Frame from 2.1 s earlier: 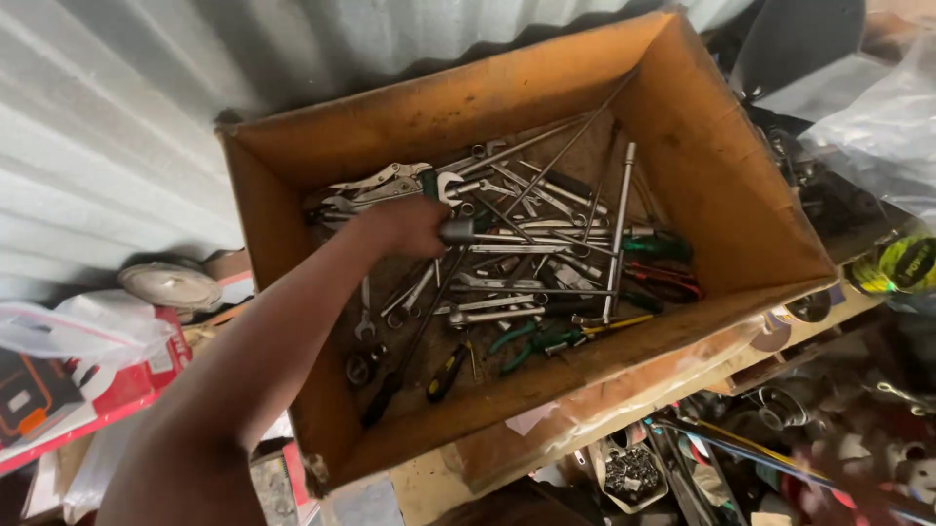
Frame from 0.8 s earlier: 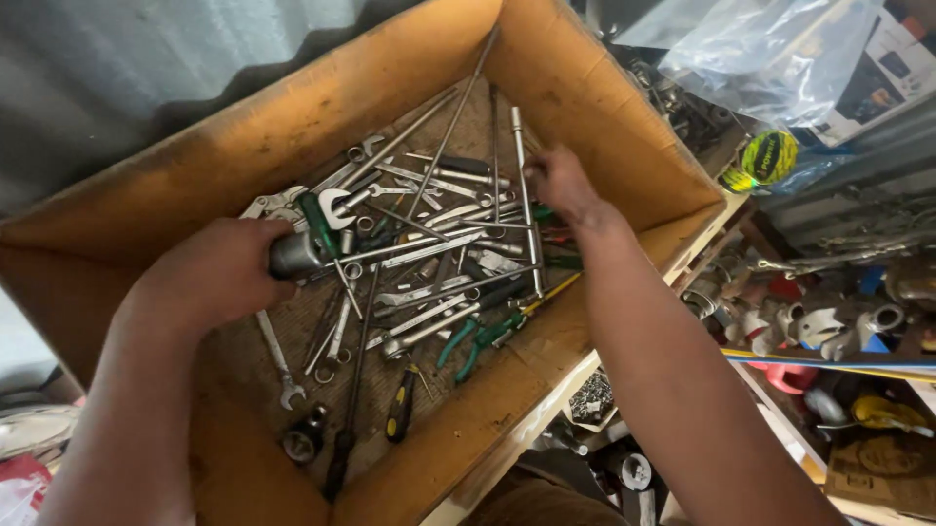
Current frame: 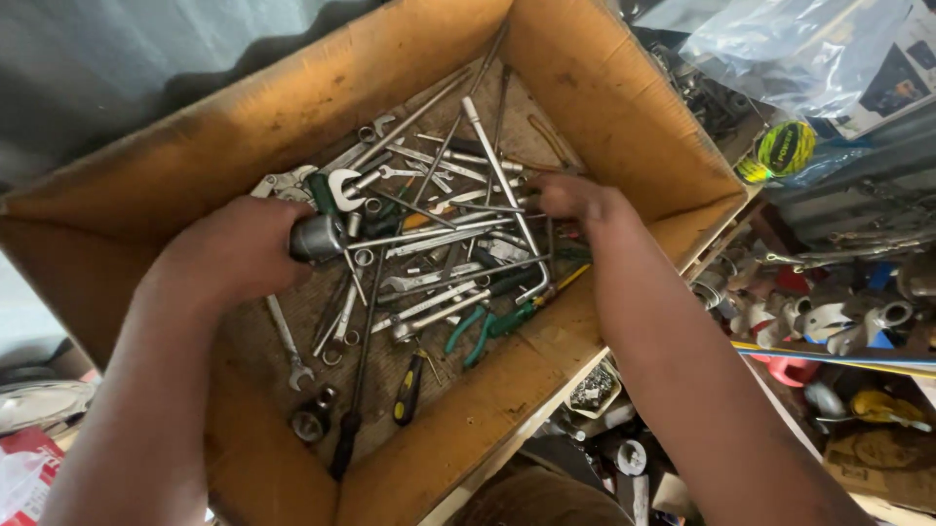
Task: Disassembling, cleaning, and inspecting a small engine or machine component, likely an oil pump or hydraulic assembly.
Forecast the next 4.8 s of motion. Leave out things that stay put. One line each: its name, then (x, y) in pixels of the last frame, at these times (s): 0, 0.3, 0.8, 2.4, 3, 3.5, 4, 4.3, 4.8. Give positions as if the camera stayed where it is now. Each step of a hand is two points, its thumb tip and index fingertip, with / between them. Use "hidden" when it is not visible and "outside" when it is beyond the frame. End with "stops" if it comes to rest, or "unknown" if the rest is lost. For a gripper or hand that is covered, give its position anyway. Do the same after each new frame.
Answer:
large grey slotted tubular socket: (312, 240) (313, 237) (332, 205) hidden (433, 399) (445, 372) (392, 304) (360, 269) (291, 242)
L-shaped steel socket handle: (510, 197) (506, 196) (485, 108) hidden hidden (465, 346) (498, 290) (469, 276) (388, 228)
left hand: (300, 271)/(308, 245) (305, 267)/(309, 243) (348, 241)/(327, 202) (457, 523)/(450, 517) (420, 432)/(429, 399) (482, 440)/(467, 417) (386, 277)/(388, 292) (342, 239)/(354, 260) (267, 199)/(281, 234)
right hand: (534, 201)/(526, 197) (499, 199)/(499, 184) (490, 150)/(493, 136) unknown

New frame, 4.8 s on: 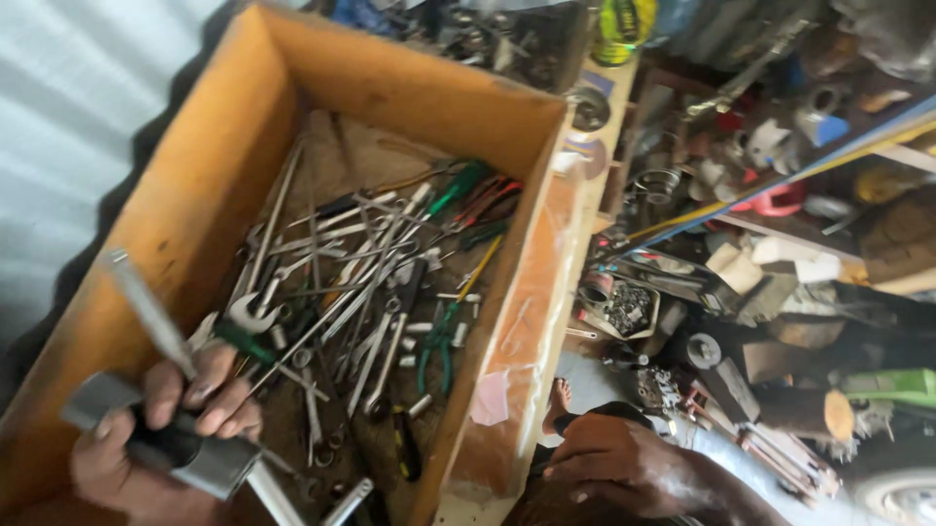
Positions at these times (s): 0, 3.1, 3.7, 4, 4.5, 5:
large grey slotted tubular socket: (161, 435) (291, 396) outside outside outside outside
L-shaped steel socket handle: (205, 392) (203, 375) outside hidden outside outside
left hand: (107, 423)/(151, 433) (313, 367)/(299, 384) outside outside outside outside
right hand: (577, 500)/(551, 476) (628, 295)/(621, 273) (642, 322)/(625, 305) (631, 317)/(611, 305) (633, 437)/(608, 431) (662, 515)/(632, 498)

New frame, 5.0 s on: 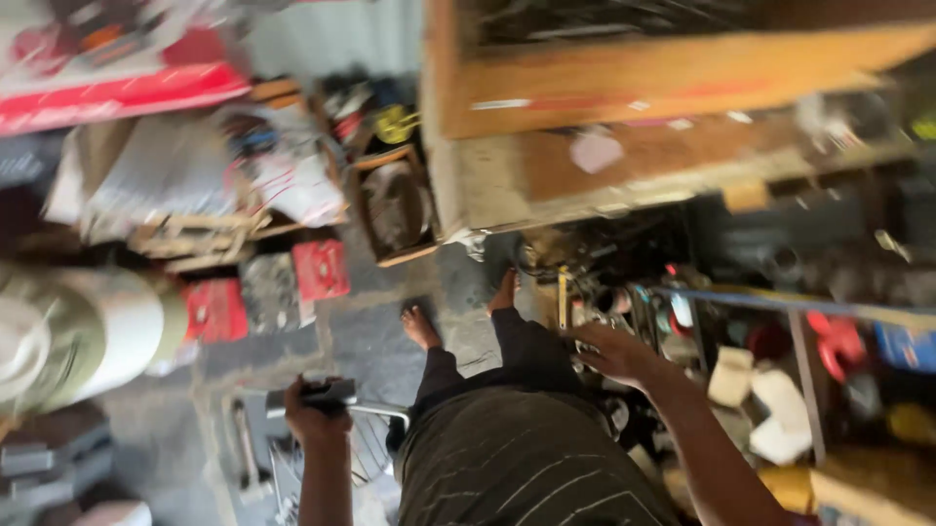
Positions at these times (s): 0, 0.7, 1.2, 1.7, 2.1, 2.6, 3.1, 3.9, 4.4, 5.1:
large grey slotted tubular socket: (312, 397) (524, 348) (666, 395) (581, 373) (513, 361) (508, 378) (501, 382) (522, 373) (526, 370) (529, 367)
L-shaped steel socket handle: (348, 405) (532, 382) (663, 388) (578, 361) (514, 354) (509, 366) (503, 373) (520, 366) stops
left hand: (296, 379)/(307, 382) (544, 331)/(534, 319) (669, 408)/(673, 381) (597, 372)/(597, 356) (509, 347)/(503, 348) (519, 366)/(517, 362) (509, 384)/(509, 379) (524, 368)/(523, 368) (527, 366)/(524, 368) (531, 363)/(528, 364)
right hand: (573, 359)/(564, 336) (645, 424)/(645, 396) (663, 416)/(657, 395) (559, 380)/(552, 374) (512, 361)/(508, 353) (479, 392)/(476, 385) (466, 400)/(462, 392) (514, 380)/(510, 373) (519, 374)/(515, 367) (521, 371)/(515, 365)

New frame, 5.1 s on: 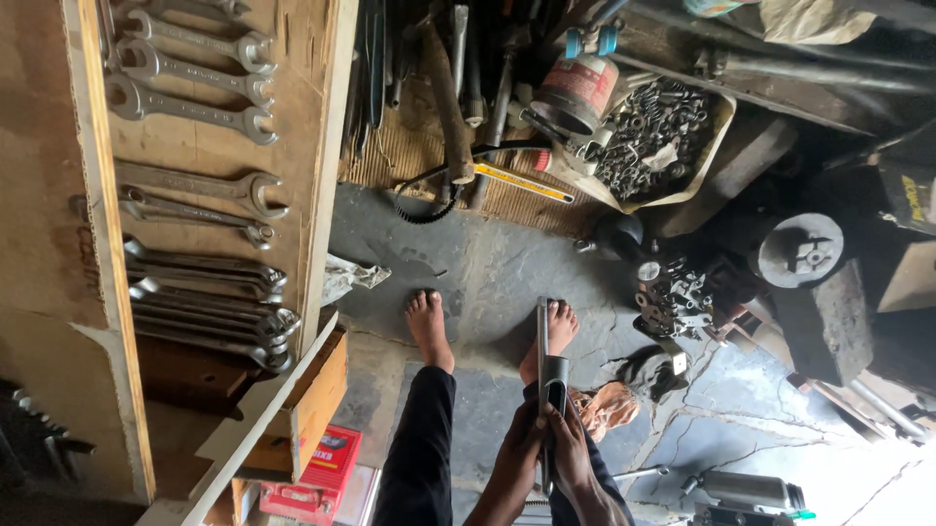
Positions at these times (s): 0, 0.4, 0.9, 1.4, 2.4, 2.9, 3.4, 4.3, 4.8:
large grey slotted tubular socket: (556, 392) (551, 389) (574, 395) (591, 391) (562, 384) (544, 415) outside outside outside
L-shaped steel socket handle: (543, 392) (540, 388) (559, 399) (584, 374) (566, 363) (547, 406) outside outside outside
jar with red lid: (717, 6) (717, 6) (717, 6) outside outside (488, 184) (554, 422) outside outside
left hand: (540, 417)/(547, 396) (538, 418)/(541, 395) (536, 381)/(534, 365) (777, 32)/(768, 41) outside (523, 26)/outside (506, 411)/(509, 375) (624, 514)/(633, 498) outside
right hand: (552, 406)/(542, 392) (549, 406)/(543, 388) (576, 403)/(557, 409) (596, 399)/(577, 388) (562, 392)/(548, 384) (546, 425)/(538, 400) outside outside outside

